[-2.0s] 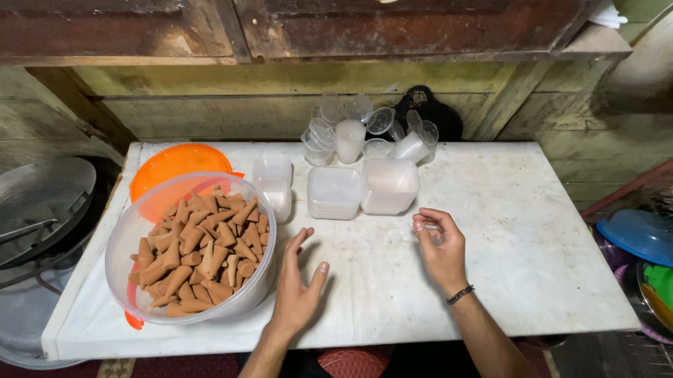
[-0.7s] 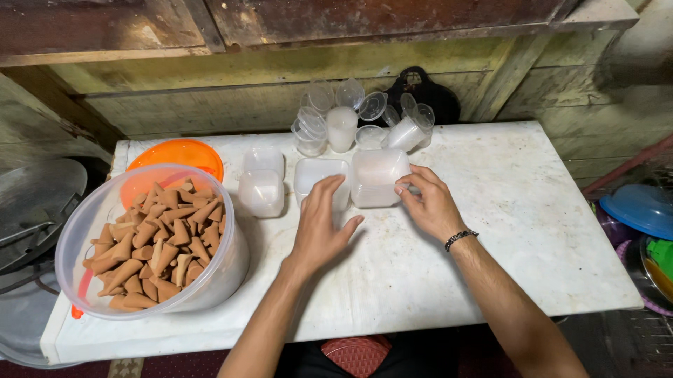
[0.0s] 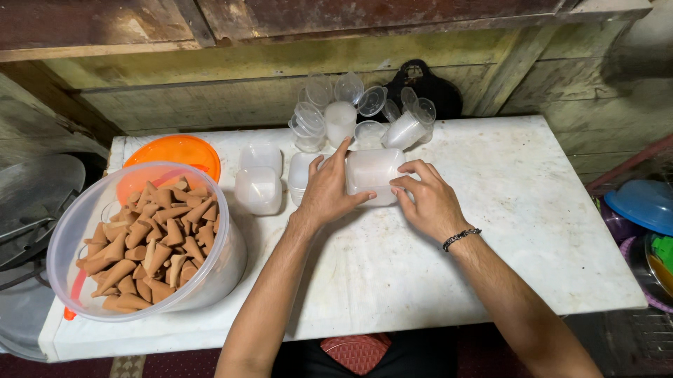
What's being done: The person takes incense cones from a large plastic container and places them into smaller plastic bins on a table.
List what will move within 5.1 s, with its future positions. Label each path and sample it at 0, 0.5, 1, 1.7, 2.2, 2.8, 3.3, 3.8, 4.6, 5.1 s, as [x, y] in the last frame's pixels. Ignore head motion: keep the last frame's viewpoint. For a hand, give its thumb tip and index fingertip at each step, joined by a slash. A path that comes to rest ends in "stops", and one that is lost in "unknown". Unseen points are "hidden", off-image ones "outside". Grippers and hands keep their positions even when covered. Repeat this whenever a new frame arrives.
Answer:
small clear rectangular plastic bin: [375, 171] [374, 171] [379, 166] [348, 266] [347, 270] [344, 274] stops
left hand: [376, 197]/[347, 138] [375, 195]/[345, 138] [375, 195]/[342, 140] [324, 263]/[323, 248] [319, 264]/[322, 252] [292, 295]/[285, 263] [72, 232]/[72, 217] [76, 232]/[87, 218] [307, 251]/[308, 240] [314, 255]/[324, 249]
right hand: [397, 191]/[395, 189] [397, 188]/[396, 188] [404, 179]/[402, 180] [369, 286]/[365, 285] [373, 261]/[372, 247] [351, 248]/[352, 227] [161, 251]/[157, 245] [148, 262]/[149, 260] [344, 261]/[339, 255] [329, 267]/[332, 264]

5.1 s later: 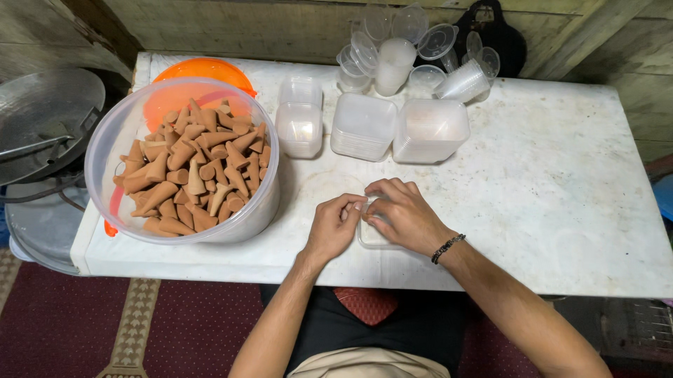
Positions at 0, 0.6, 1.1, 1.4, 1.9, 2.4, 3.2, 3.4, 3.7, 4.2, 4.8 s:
brown incense cone: [373, 214] [364, 216] [353, 222] [344, 228] [344, 228] [344, 228] hidden hidden hidden hidden [368, 215]
brown incense cone: hidden hidden hidden hidden hidden [235, 172] [394, 206] [393, 215] [392, 223] [388, 216] [380, 215]
left hand: [356, 206]/[366, 201] [355, 205]/[359, 192] [242, 207]/[250, 189] [136, 150]/[136, 125] [176, 171]/[169, 144] [219, 177]/[233, 164] [391, 215]/[384, 193] [393, 215]/[382, 188] [393, 226]/[382, 166] [373, 208]/[369, 173] [362, 209]/[369, 195]
right hand: [371, 220]/[373, 217] [373, 224]/[369, 212] [290, 195]/[286, 181] [237, 156]/[232, 149] [222, 154]/[217, 147] [297, 161]/[289, 154] [400, 215]/[413, 212] [397, 218]/[406, 213] [406, 224]/[399, 212] [402, 220]/[395, 214] [386, 218]/[385, 216]

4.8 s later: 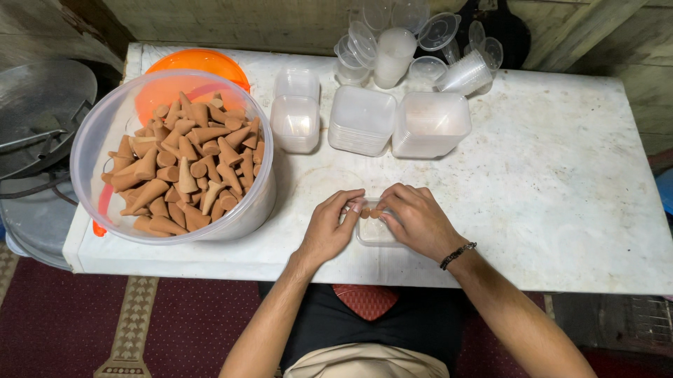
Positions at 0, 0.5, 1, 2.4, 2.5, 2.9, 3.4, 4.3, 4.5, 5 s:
left hand: [358, 206]/[365, 192] [358, 206]/[364, 192] [358, 206]/[365, 193] [140, 227]/[133, 206] [106, 211]/[91, 190] [161, 190]/[154, 174] [144, 176]/[138, 160] [173, 179]/[167, 160] [203, 179]/[189, 167] [137, 174]/[134, 169]
right hand: [384, 215]/[382, 213] [382, 218]/[380, 212] [381, 215]/[379, 212] [234, 214]/[227, 203] [230, 216]/[226, 206] [231, 217]/[228, 204] [232, 215]/[228, 203] [228, 168]/[219, 154] [228, 170]/[219, 155] [214, 168]/[204, 164]

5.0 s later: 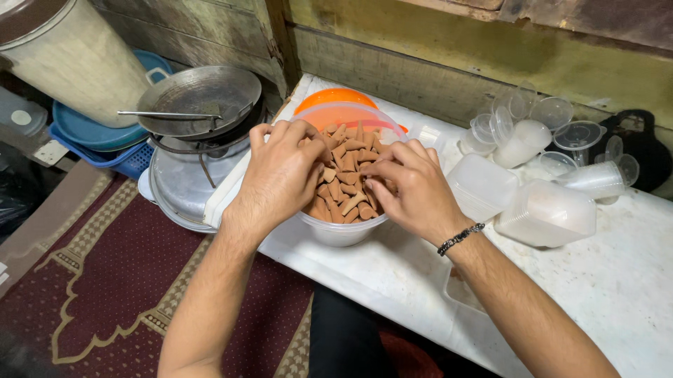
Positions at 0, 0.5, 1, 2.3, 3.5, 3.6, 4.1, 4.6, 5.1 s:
brown incense cone: hidden hidden [392, 159] [436, 189] [492, 281] stops
left hand: [316, 167]/[317, 163] [309, 160]/[319, 160] [320, 174]/[325, 166] [368, 170]/[367, 161] [477, 280]/[477, 280] [477, 279]/[477, 279] [478, 277]/[477, 277] [473, 276]/[479, 272] [474, 275]/[479, 271]
right hand: [372, 182]/[368, 177] [356, 176]/[352, 174] [402, 169]/[390, 143] [437, 203]/[436, 168] [502, 291]/[498, 285] stops

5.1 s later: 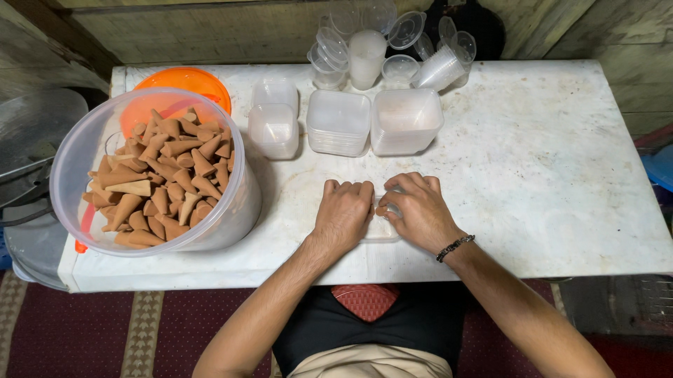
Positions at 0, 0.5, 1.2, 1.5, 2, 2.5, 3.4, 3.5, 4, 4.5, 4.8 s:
brown incense cone: [381, 211] [380, 210] [380, 211] [380, 210] hidden hidden hidden hidden hidden [348, 227] [348, 227]
brown incense cone: hidden hidden hidden hidden hidden hidden hidden [159, 174] [169, 171] [207, 142] [222, 142]
left hand: [365, 209]/[366, 205] [365, 208]/[365, 204] [366, 209]/[365, 202] [365, 208]/[365, 200] [225, 216]/[218, 199] [147, 221]/[135, 211] [188, 187]/[172, 183] [167, 182]/[150, 166] [159, 179]/[133, 162] [145, 163]/[132, 148] [187, 163]/[185, 159]
right hand: [388, 216]/[387, 211] [389, 213]/[390, 209] [390, 212]/[390, 206] [391, 212]/[390, 205] [275, 185]/[263, 185] [218, 184]/[190, 195] [227, 185]/[191, 196] [219, 184]/[188, 190] [194, 180]/[191, 165] [221, 150]/[217, 133] [235, 149]/[232, 132]

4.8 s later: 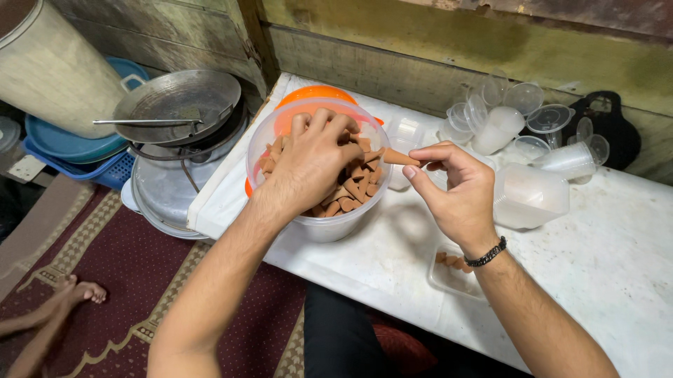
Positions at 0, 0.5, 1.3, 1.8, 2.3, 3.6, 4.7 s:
brown incense cone: [399, 158] [415, 167] [483, 265] hidden hidden hidden hidden
left hand: [349, 163]/[350, 160] [352, 165]/[348, 160] [443, 259]/[444, 259] [448, 268]/[444, 261] [440, 262]/[445, 255] [441, 263]/[443, 253] [301, 162]/[301, 152]
right hand: [406, 167]/[411, 153] [421, 175]/[428, 163] [495, 275]/[490, 264] [459, 275]/[459, 274] [458, 273]/[459, 273] [454, 272]/[455, 268] [368, 189]/[356, 186]

